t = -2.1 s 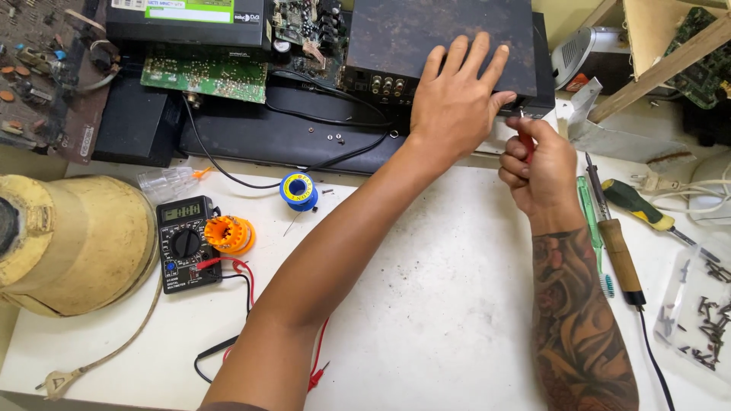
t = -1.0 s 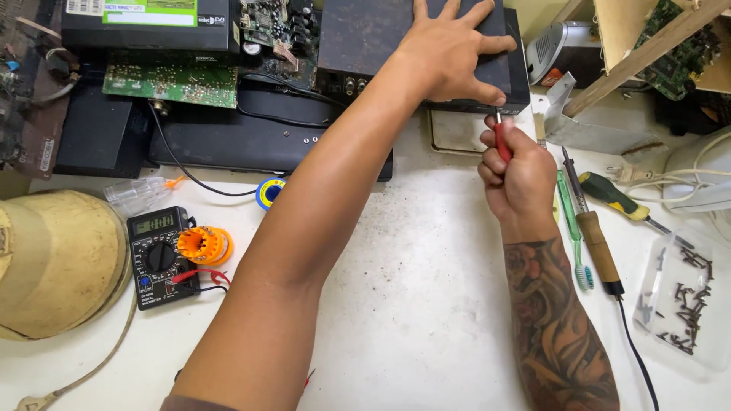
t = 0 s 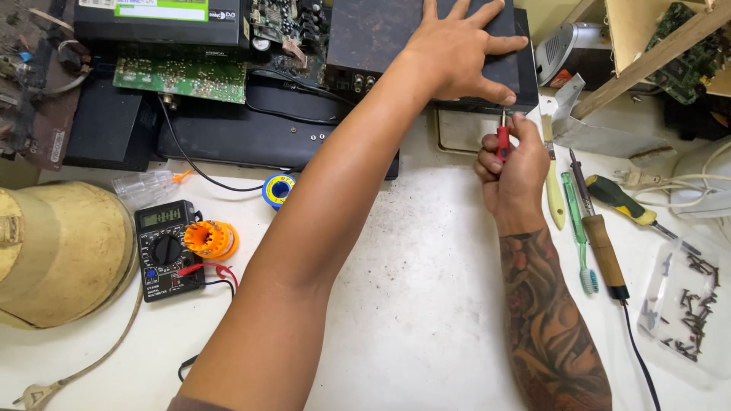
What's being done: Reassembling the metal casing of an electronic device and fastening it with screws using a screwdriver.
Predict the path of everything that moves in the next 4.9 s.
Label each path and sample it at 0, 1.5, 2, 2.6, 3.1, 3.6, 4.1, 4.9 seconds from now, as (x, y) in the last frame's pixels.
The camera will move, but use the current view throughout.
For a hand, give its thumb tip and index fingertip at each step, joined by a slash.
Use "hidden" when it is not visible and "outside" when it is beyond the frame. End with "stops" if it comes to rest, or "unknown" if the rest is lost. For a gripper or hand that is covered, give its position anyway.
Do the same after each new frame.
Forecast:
red-handled screwdriver: (503, 139) (509, 126) (509, 124) (507, 134) stops
left hand: (514, 100)/(526, 39) (363, 34)/outside (354, 34)/outside (351, 38)/(329, 2) stops
right hand: (516, 115)/(509, 130) (503, 120)/(501, 118) (499, 128)/(520, 136) (513, 111)/(498, 119) (495, 118)/(496, 134) (507, 118)/(511, 128) (521, 113)/(496, 124) (516, 111)/(495, 122)

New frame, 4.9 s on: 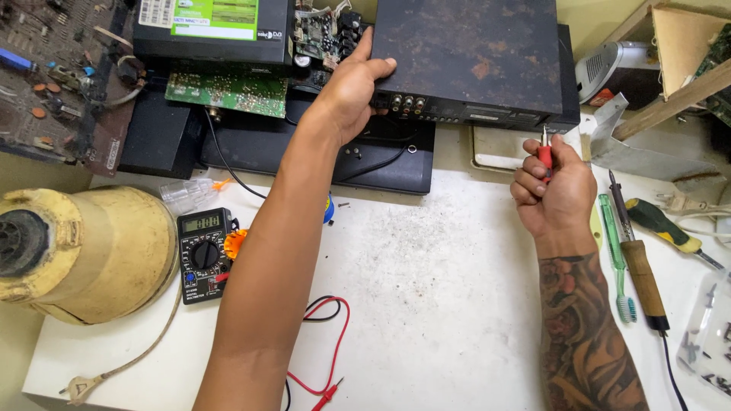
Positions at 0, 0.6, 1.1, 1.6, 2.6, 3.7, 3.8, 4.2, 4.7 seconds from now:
right hand: (553, 135)/(531, 145) (551, 134)/(532, 141) (541, 147)/(547, 135) (528, 149)/(530, 144) (554, 134)/(533, 143) (543, 142)/(543, 145) (549, 134)/(527, 145) (533, 144)/(547, 139) (527, 140)/(545, 152)

